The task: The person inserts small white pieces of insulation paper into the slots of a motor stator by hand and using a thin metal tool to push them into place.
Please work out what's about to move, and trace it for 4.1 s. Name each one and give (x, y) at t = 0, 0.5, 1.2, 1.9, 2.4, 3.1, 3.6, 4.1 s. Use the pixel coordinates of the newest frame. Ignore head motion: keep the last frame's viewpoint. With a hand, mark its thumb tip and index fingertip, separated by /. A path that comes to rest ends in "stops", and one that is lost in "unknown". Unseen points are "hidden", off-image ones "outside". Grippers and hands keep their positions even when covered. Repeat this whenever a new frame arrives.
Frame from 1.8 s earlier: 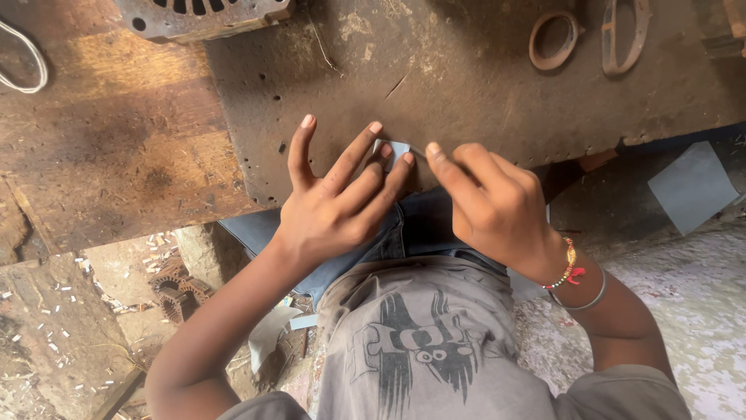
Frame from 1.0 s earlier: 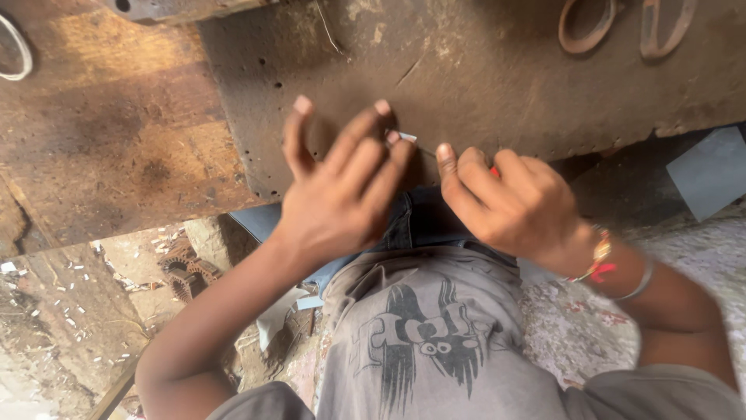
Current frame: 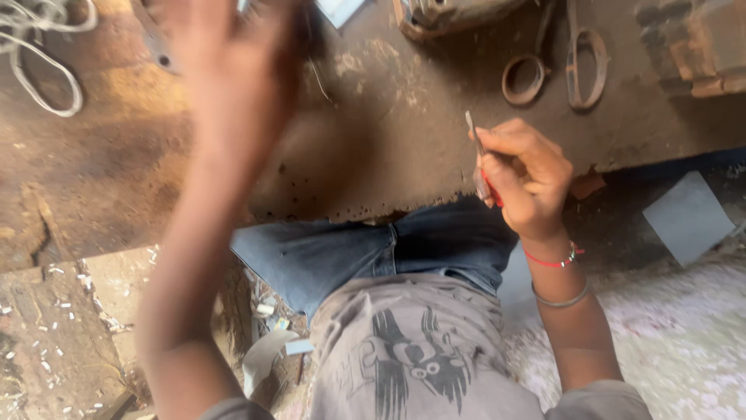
red-handled screwdriver: (481, 161) (480, 164) (411, 180) (413, 228) (416, 181) (411, 169) (490, 185) (489, 169)
small white insulation paper: hidden (385, 99) (389, 164) (388, 171) (387, 174) (387, 169) (389, 194) hidden
left hand: (249, 27)/outside (353, 137)/(376, 108) (380, 198)/(394, 172) (382, 197)/(390, 185) (374, 201)/(403, 179) (378, 195)/(392, 174) (377, 217)/(394, 205) (244, 30)/outside
right hand: (489, 155)/(480, 138) (487, 160)/(477, 148) (452, 196)/(420, 174) (445, 228)/(423, 217) (460, 201)/(428, 179) (438, 191)/(419, 171) (482, 170)/(468, 163) (494, 161)/(488, 151)

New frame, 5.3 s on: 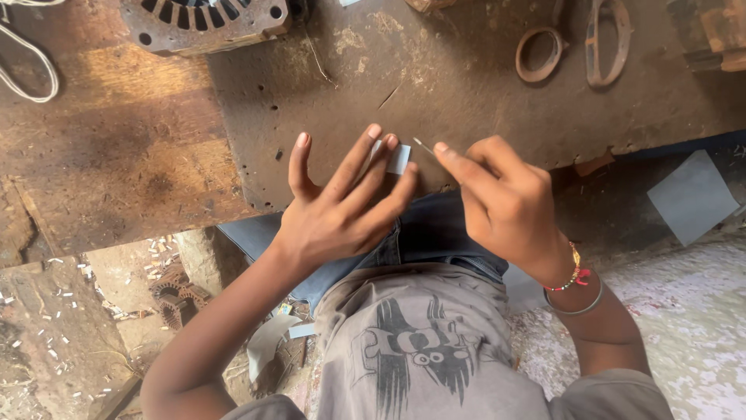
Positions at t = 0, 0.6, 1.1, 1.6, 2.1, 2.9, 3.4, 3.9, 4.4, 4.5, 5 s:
red-handled screwdriver: (431, 152) (419, 176) (454, 188) (407, 171) (405, 183) (500, 158) (498, 163) (424, 160) (420, 169) (417, 187) (428, 164)
small white insulation paper: (395, 157) (390, 151) (381, 156) (382, 154) (378, 151) hidden hidden hidden hidden hidden hidden
small white insulation paper: hidden hidden hidden hidden hidden hidden (401, 138) (396, 137) (394, 141) (388, 144) (394, 156)
left hand: (402, 198)/(411, 159) (396, 193)/(401, 150) (377, 184)/(386, 153) (370, 191)/(387, 166) (370, 186)/(383, 151) (234, 23)/outside (389, 186)/(399, 148) (390, 184)/(402, 151) (395, 182)/(401, 138) (393, 167)/(402, 144) (391, 198)/(411, 162)
right hand: (469, 172)/(438, 147) (448, 183)/(435, 173) (489, 204)/(461, 187) (451, 189)/(416, 165) (440, 191)/(420, 180) (507, 148)/(502, 133) (500, 156)/(492, 140) (464, 178)/(432, 153) (449, 182)/(437, 167) (452, 202)/(435, 187) (468, 186)/(441, 161)

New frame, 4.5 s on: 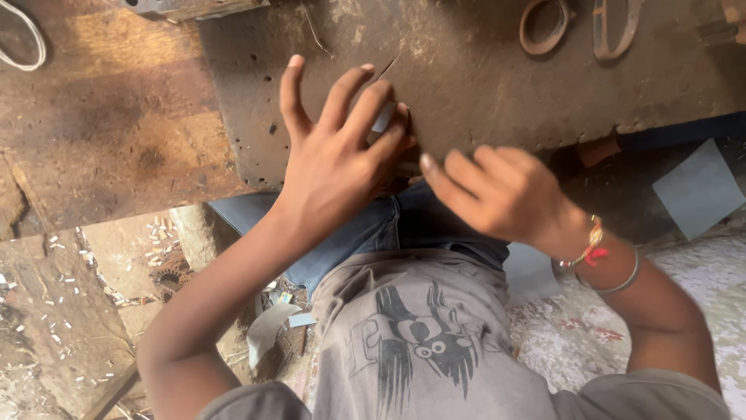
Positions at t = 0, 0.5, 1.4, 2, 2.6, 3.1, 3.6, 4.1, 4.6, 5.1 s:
red-handled screwdriver: (414, 162) (424, 138) (416, 157) (505, 131) (505, 130) (488, 143) (418, 125) (420, 195) (424, 136) (417, 134)
left hand: (389, 141)/(398, 117) (387, 174)/(407, 136) (394, 171)/(398, 131) outside (409, 65)/outside (393, 176)/(409, 135) (381, 157)/(393, 125) (384, 156)/(396, 140) (385, 164)/(391, 138) (379, 163)/(397, 141)
right hand: (450, 178)/(431, 162) (465, 160)/(437, 134) (462, 155)/(442, 148) (511, 123)/(503, 109) (512, 124)/(504, 108) (490, 134)/(476, 116) (450, 149)/(426, 128) (452, 191)/(432, 179) (465, 155)/(435, 131) (456, 155)/(424, 128)

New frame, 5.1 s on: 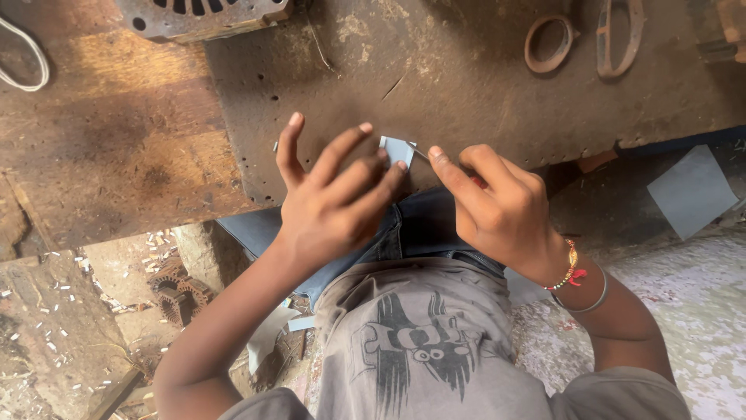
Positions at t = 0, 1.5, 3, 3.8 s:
red-handled screwdriver: (425, 156) (503, 146) (422, 141) (439, 177)
small white insulation paper: hidden hidden (393, 137) (392, 153)
left hand: (387, 183)/(406, 163) outside (385, 183)/(403, 143) (390, 177)/(396, 153)
right hand: (464, 176)/(433, 151) (510, 137)/(499, 128) (455, 162)/(431, 139) (480, 191)/(451, 173)

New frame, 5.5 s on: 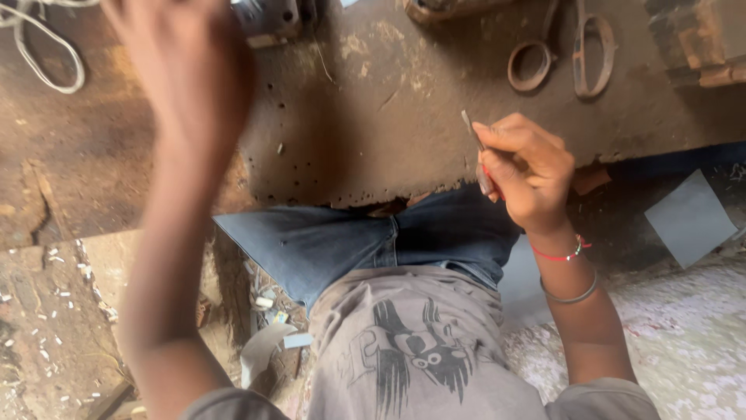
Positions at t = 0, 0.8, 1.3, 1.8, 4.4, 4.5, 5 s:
red-handled screwdriver: (480, 152) (429, 155) (419, 160) (443, 208) (480, 152) stops
small white insulation paper: hidden (395, 148) (390, 142) (377, 149) hidden hidden hidden
small white insulation paper: hidden hidden hidden hidden hidden (399, 22) (401, 128)
right hand: (487, 149)/(478, 135) (463, 176)/(437, 153) (436, 172)/(428, 159) (471, 213)/(452, 202) (488, 148)/(482, 132) (488, 147)/(482, 131) (489, 150)/(480, 137)

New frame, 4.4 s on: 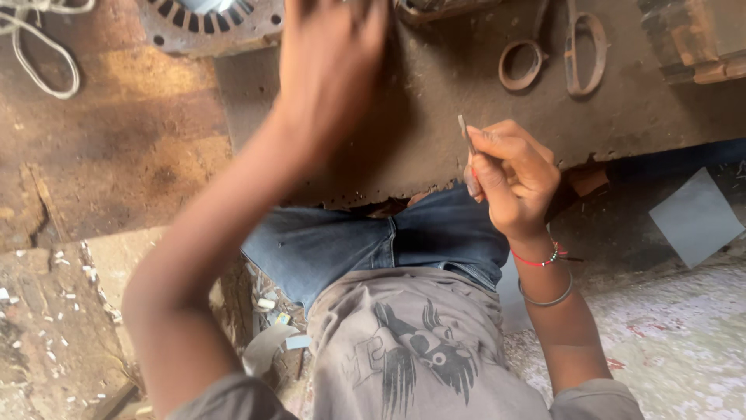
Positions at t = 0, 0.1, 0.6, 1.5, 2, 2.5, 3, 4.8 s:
red-handled screwdriver: (471, 156) (470, 157) (472, 158) (421, 160) (419, 158) (416, 200) (422, 167) (494, 152)
small white insulation paper: hidden (389, 28) (393, 133) (398, 161) (392, 158) (391, 156) (391, 157) hidden
right hand: (479, 152)/(472, 136) (479, 151)/(472, 136) (480, 154)/(471, 141) (455, 182)/(426, 157) (449, 175)/(425, 159) (444, 208)/(428, 196) (464, 186)/(435, 165) (501, 146)/(494, 128)

